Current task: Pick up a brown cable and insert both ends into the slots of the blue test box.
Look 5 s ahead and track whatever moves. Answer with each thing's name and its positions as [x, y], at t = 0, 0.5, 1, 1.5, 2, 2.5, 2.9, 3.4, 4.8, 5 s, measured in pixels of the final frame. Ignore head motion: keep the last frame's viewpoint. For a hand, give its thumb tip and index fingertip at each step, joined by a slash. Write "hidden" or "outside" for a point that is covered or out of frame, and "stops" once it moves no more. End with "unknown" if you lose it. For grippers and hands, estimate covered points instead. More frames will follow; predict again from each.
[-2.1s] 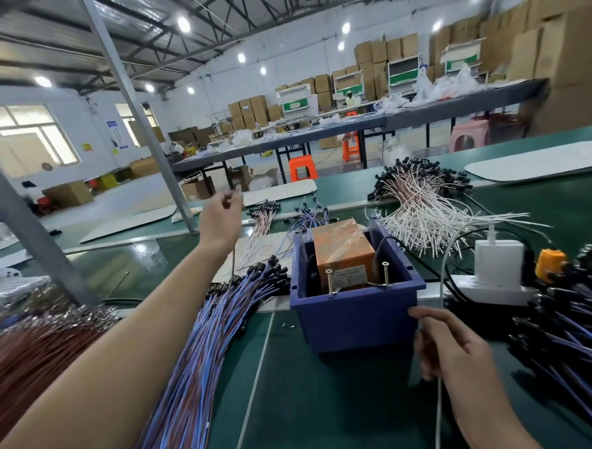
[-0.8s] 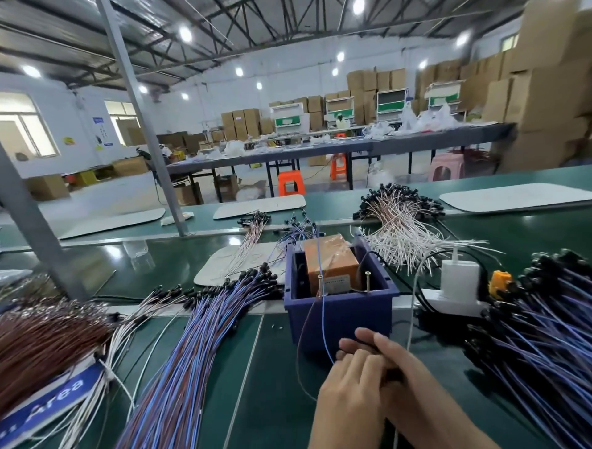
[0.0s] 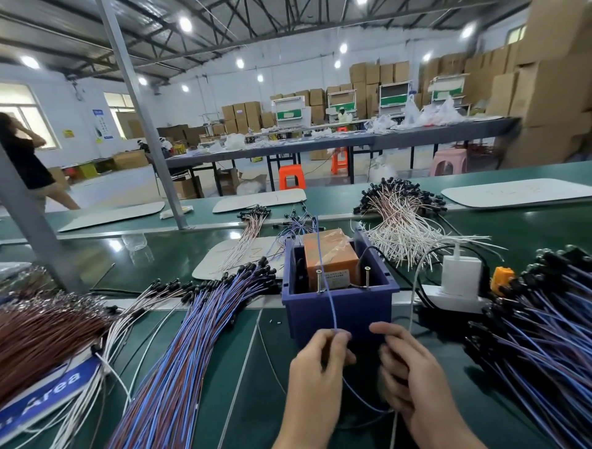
blue and brown cable with black indicator lamp: [359, 398] [377, 363] [354, 406] [365, 408] [362, 411] [359, 413] [356, 416] stops
left hand: [342, 333]/[355, 344] [371, 371]/[375, 362] [318, 337]/[320, 341] [246, 380]/[247, 338] [248, 357]/[251, 342] [276, 324]/[277, 304] [302, 307]/[301, 307] [305, 309]/[304, 307] [306, 310]/[305, 308] [300, 310]/[300, 311]
right hand: [385, 338]/[366, 331] [399, 318]/[377, 352] [429, 312]/[396, 331] [422, 313]/[397, 309] [413, 320]/[393, 312] [403, 318]/[388, 310] [395, 326]/[376, 317] stops

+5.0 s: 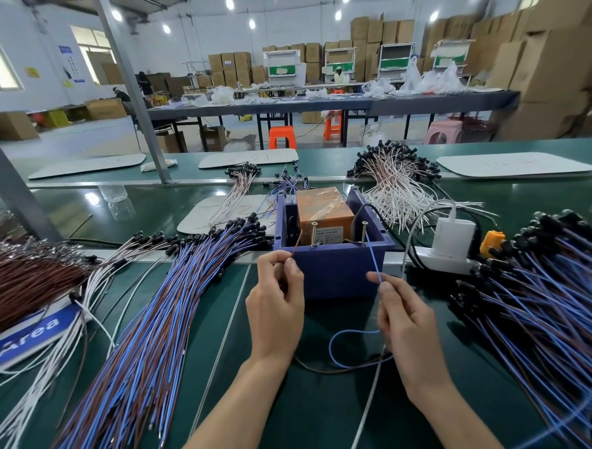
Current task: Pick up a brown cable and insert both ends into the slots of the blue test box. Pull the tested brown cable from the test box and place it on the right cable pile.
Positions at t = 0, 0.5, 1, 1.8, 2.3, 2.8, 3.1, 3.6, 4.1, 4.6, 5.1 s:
blue and brown cable with black indicator lamp: [341, 366] [348, 382] [390, 337] [408, 293] [547, 166] [591, 335] hidden hidden hidden hidden hidden
blue and brown cable with black indicator lamp: hidden hidden hidden hidden hidden hidden hidden hidden hidden [239, 214] [279, 64]
left hand: [292, 262]/[292, 263] [322, 310]/[325, 293] [415, 395]/[403, 389] [381, 269]/[402, 273] [520, 22]/[549, 39] [524, 259]/[541, 272] [444, 303]/[466, 311] [244, 252]/[246, 261] [249, 243]/[252, 232] [240, 226]/[239, 225] [269, 75]/[248, 40]
right hand: [384, 282]/[367, 273] [401, 292]/[380, 293] [449, 304]/[439, 303] [409, 333]/[408, 282] outside/[539, 310] outside [487, 342]/[479, 305] [350, 308]/[341, 307] [370, 302]/[354, 303] [371, 302]/[355, 303] [375, 292]/[356, 291]

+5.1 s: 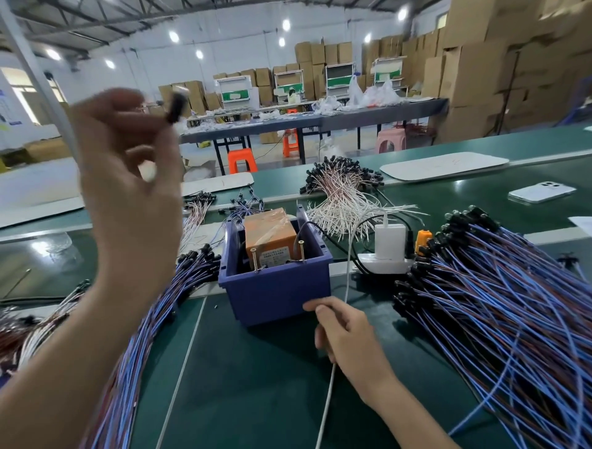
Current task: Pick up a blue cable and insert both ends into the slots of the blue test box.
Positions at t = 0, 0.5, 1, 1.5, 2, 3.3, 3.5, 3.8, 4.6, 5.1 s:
blue and brown cable with black indicator lamp: [174, 116] [266, 388] [329, 381] [276, 343] [300, 401] [292, 410] [291, 413] [292, 415] [291, 416] [286, 414]
left hand: [166, 125]/[137, 100] [367, 350]/[367, 343] [321, 356]/[330, 361] [206, 323]/[217, 312] [286, 338]/[286, 314] [237, 330]/[243, 336] [238, 332]/[243, 337] [236, 335]/[243, 339] [236, 336]/[241, 339] [231, 333]/[224, 313]
right hand: [320, 305]/[301, 307] [360, 275]/[343, 290] [378, 281]/[373, 288] [355, 287]/[346, 295] [321, 305]/[302, 293] [324, 303]/[309, 289] [323, 303]/[307, 292] [323, 301]/[307, 292] [321, 300]/[307, 290] [333, 297]/[314, 293]

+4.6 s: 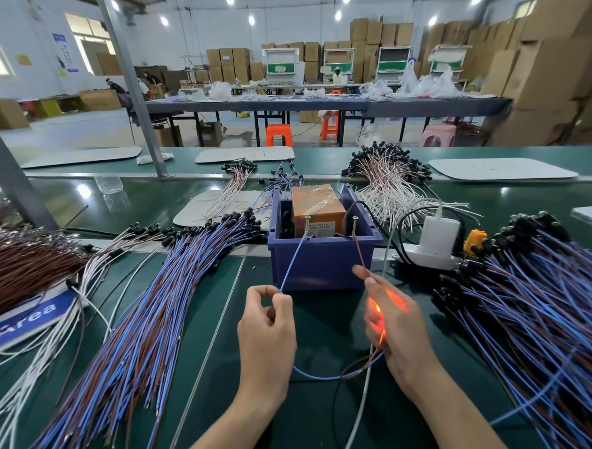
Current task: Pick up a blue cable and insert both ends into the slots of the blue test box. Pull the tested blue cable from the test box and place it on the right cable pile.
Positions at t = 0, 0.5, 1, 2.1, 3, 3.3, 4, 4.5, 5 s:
blue and brown cable with black indicator lamp: [324, 378] [323, 374] [283, 360] [374, 348] [324, 218] [468, 218] outside hidden hidden
left hand: [280, 296]/[284, 299] [281, 291]/[278, 271] [377, 360]/[388, 349] [366, 345]/[362, 348] [320, 231]/[338, 235] [462, 163]/[484, 159] [528, 248]/[494, 282] [323, 275]/[315, 298] [246, 251]/[247, 243]
right hand: [366, 278]/[354, 266] [380, 277]/[360, 271] [375, 279]/[355, 267] [470, 278]/[467, 265] [393, 278]/[378, 251] [471, 236]/[440, 224] outside [357, 300]/[347, 293] [357, 294]/[341, 291]

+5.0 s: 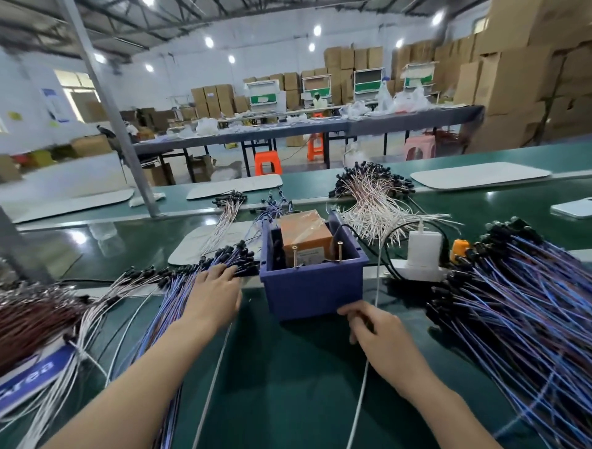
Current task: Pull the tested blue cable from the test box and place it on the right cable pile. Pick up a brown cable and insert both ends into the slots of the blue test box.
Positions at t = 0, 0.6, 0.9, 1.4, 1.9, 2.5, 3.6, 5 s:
blue and brown cable with black indicator lamp: hidden [228, 258] [173, 165] [297, 382] [349, 330] [346, 396] [350, 431] [361, 386]
left hand: [241, 284]/[242, 276] [229, 265]/[226, 254] [173, 184]/[181, 171] [385, 322]/[381, 320] [321, 321]/[320, 321] [329, 322]/[342, 295] [342, 329]/[344, 333] [282, 313]/[288, 290]
right hand: [352, 316]/[335, 315] [358, 310]/[341, 306] [359, 310]/[342, 307] [427, 272]/[394, 269] [426, 277]/[410, 282] [375, 295]/[353, 302] [349, 318]/[338, 316] [369, 290]/[361, 286]

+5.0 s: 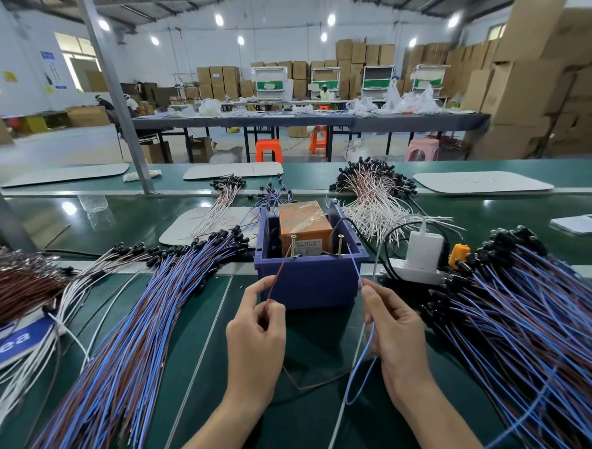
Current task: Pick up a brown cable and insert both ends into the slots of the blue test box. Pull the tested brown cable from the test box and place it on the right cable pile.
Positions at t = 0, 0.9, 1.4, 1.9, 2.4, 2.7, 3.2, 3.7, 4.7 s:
blue and brown cable with black indicator lamp: [350, 384] [349, 383] [349, 383] [307, 382] [456, 312] outside outside [554, 333] hidden
left hand: [274, 303]/[283, 280] [275, 304]/[285, 283] [274, 303]/[285, 284] [247, 304]/[244, 277] [444, 323]/[421, 308] outside [530, 167]/[539, 180] [510, 282]/[489, 305] [218, 256]/[218, 247]
right hand: [366, 287]/[358, 283] [360, 289]/[353, 284] [361, 292]/[351, 284] [427, 284]/[364, 277] [537, 212]/[439, 203] unknown

